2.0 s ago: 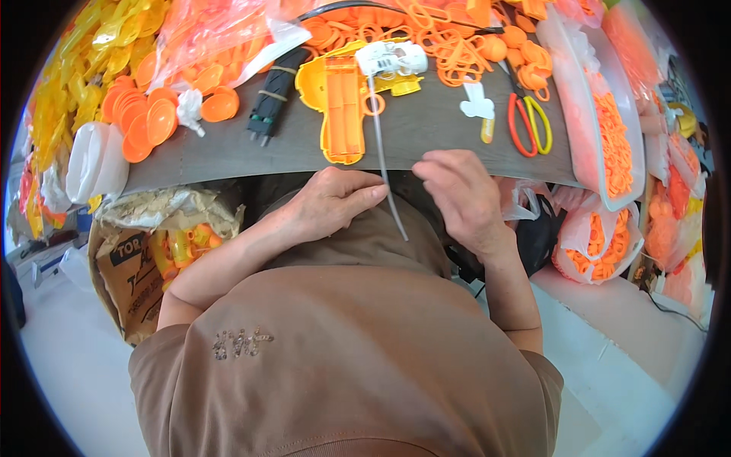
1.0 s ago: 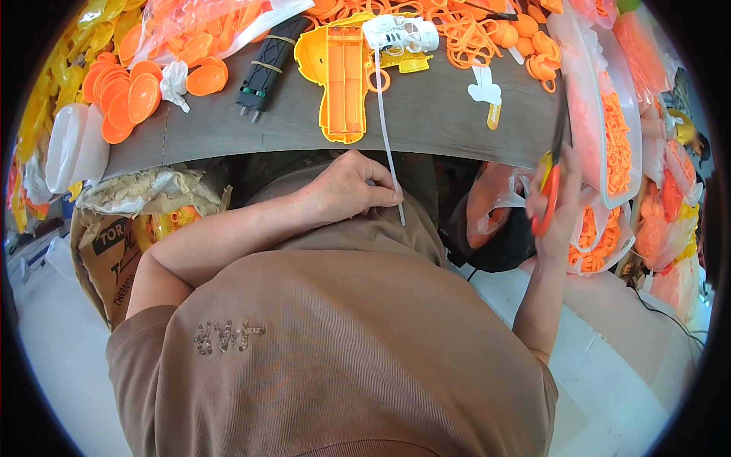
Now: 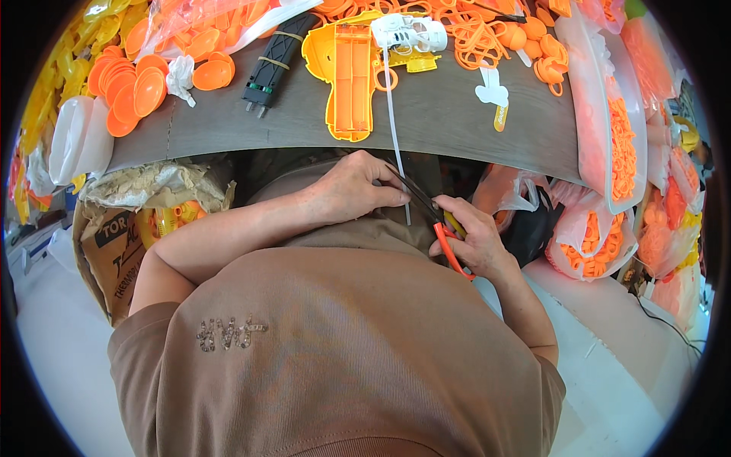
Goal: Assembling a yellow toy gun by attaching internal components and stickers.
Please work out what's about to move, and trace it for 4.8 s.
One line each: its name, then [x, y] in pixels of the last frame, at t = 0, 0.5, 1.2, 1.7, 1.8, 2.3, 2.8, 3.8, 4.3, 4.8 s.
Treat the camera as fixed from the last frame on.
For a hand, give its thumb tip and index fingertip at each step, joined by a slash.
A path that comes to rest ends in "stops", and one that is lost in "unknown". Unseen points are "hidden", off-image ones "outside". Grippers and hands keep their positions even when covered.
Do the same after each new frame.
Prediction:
red and yellow scissors: [440, 224] [458, 225] [541, 111] stops
thin translucent tube: [394, 135] [397, 112] [397, 112] [397, 112] [401, 114] [405, 115] [474, 69] [497, 70] [493, 76] [467, 88]
short translucent tube piece: hidden [407, 205] [96, 100] hidden hidden hidden hidden hidden hidden hidden
clear round plastic cap: hidden hidden hidden hidden hidden hidden [423, 40] [465, 91] [467, 103] [486, 110]
left hand: [402, 201]/[403, 197] [405, 202]/[403, 201] [87, 99]/[93, 107] [56, 133]/[57, 138] [60, 125]/[61, 127] [84, 91]/[81, 74] [440, 61]/[453, 19] [468, 122]/[480, 67] [478, 76]/[477, 63] [453, 88]/[454, 79]
right hand: [429, 253]/[436, 203] [441, 239]/[450, 192] [545, 125]/[553, 108] [432, 165]/[430, 135] [417, 175]/[407, 149] [432, 151]/[427, 140] [479, 79]/[479, 66] [491, 80]/[474, 60] [496, 84]/[484, 66] [508, 105]/[500, 93]

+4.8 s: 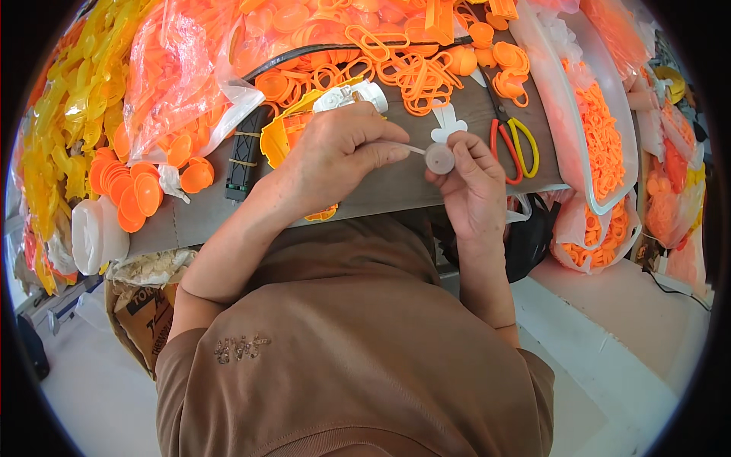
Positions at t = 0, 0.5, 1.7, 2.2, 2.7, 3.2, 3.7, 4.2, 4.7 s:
thin translucent tube: [411, 149] [378, 140] [378, 136] [367, 145] [358, 155] [316, 143] [404, 155] [406, 149] [382, 173]
clear round plastic cap: [440, 158] [421, 154] [418, 133] [403, 150] [404, 156] [395, 186] [380, 138] [376, 137] [369, 141]
left hand: [397, 153]/[398, 141] [396, 152]/[392, 143] [389, 140]/[391, 135] [382, 149]/[385, 147] [388, 175]/[397, 125] [391, 197]/[413, 150] [380, 156]/[389, 111] [375, 158]/[379, 97] [363, 150]/[373, 127]
right hand: [461, 147]/[451, 136] [423, 170]/[430, 145] [428, 158]/[422, 104] [411, 167]/[413, 128] [414, 170]/[422, 129] [401, 190]/[398, 177] [446, 175]/[442, 172] [414, 129]/[399, 136] [390, 141]/[394, 141]

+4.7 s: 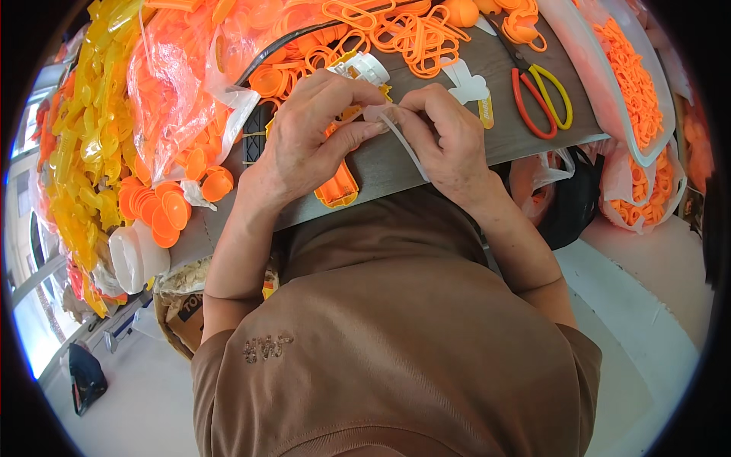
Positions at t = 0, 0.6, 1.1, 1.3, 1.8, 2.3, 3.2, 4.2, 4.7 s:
yellow toy gun body with white motor: [333, 126] [333, 138] [326, 147] [324, 149] [324, 151] [324, 151] [312, 142] [343, 149] [337, 127]
thin translucent tube: [405, 146] [392, 126] [384, 129] [386, 128] [377, 113] [376, 111] [380, 109] [404, 133] hidden
clear round plastic cap: [377, 115] [370, 102] [361, 103] [361, 102] [356, 103] [353, 99] [342, 96] [371, 105] [387, 110]
left hand: [372, 126]/[377, 100] [364, 109]/[376, 94] [356, 108]/[365, 90] [349, 103]/[362, 84] [350, 105]/[365, 83] [348, 104]/[360, 81] [326, 110]/[332, 78] [364, 124]/[382, 110] [344, 165]/[328, 126]
right hand: [401, 111]/[406, 110] [405, 102]/[388, 86] [399, 115]/[375, 96] [399, 118]/[374, 96] [395, 122]/[372, 96] [396, 127]/[375, 94] [381, 150]/[364, 96] [425, 140]/[416, 106] [402, 121]/[413, 78]

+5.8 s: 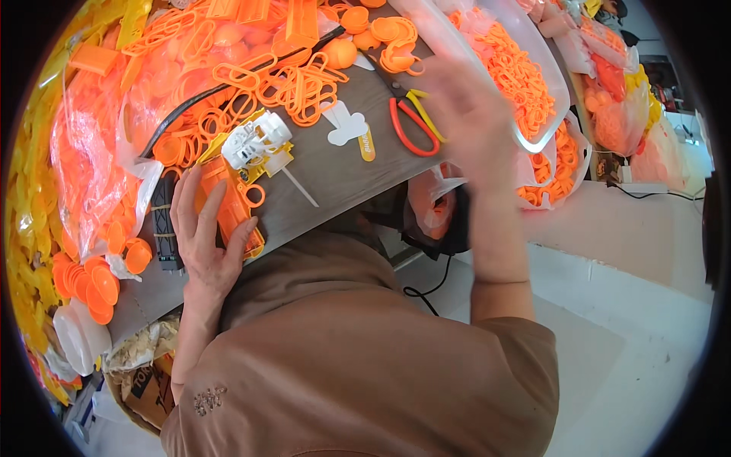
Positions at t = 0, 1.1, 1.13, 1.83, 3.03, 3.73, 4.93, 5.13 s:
black battery pack with rubber bands: [164, 223] [164, 223] [164, 223] [167, 218] [167, 127] [173, 179] [174, 184] [161, 175]
left hand: [247, 218]/[223, 180] [259, 211]/[227, 172] [259, 212]/[227, 172] [189, 233]/[153, 212] [193, 135]/[189, 119] [208, 179]/[179, 162] [204, 186]/[156, 169] [191, 179]/[151, 168]
right hand: [427, 91]/[424, 74] [528, 66]/[532, 69] [529, 65]/[532, 69] [339, 181]/[320, 168] [267, 258]/[248, 229] [262, 250]/[244, 234] [264, 246]/[242, 227] [263, 247]/[243, 226]

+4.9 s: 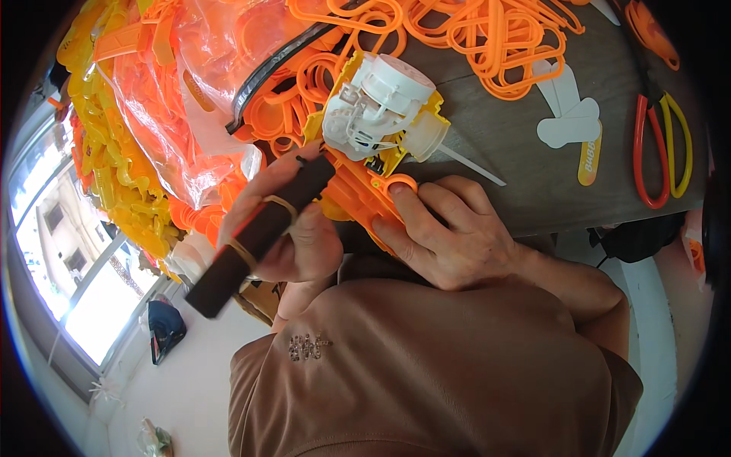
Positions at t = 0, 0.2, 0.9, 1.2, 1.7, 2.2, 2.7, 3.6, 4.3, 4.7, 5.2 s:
black battery pack with rubber bands: [260, 235] [241, 214] [240, 216] [242, 221] [241, 230] [247, 233] [233, 209] [241, 226] stops
left hand: [312, 214]/[238, 187] [290, 202]/[234, 177] [293, 203]/[228, 178] [282, 214]/[230, 188] [280, 229]/[233, 198] [291, 223]/[238, 195] [277, 209]/[219, 176] [308, 203]/[234, 183] [286, 203]/[223, 186] stops

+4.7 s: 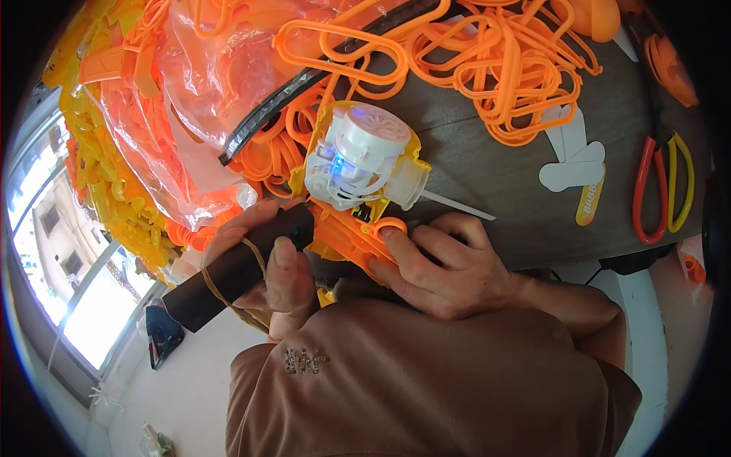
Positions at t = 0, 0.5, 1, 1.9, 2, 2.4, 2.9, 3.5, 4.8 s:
black battery pack with rubber bands: [240, 266] [238, 263] [201, 298] [279, 256] stops
yellow toy gun cover shell: hidden hidden hidden hidden hidden [111, 201] [231, 362] [304, 257] [348, 184]
left hand: [284, 245]/[222, 227] [285, 244]/[223, 222] [230, 285]/[198, 257] [240, 242]/[216, 232] [173, 220]/[159, 219] [105, 195]/[110, 199] [187, 388]/[170, 368] [329, 279]/[256, 246] [361, 221]/[294, 180]
right hand: [401, 271]/[377, 259] [400, 270]/[379, 258] [403, 273]/[380, 251] [414, 266]/[396, 243] [410, 276]/[396, 247] [396, 288]/[375, 277] [327, 358]/[297, 321] [402, 344]/[382, 290] [445, 183]/[426, 111]

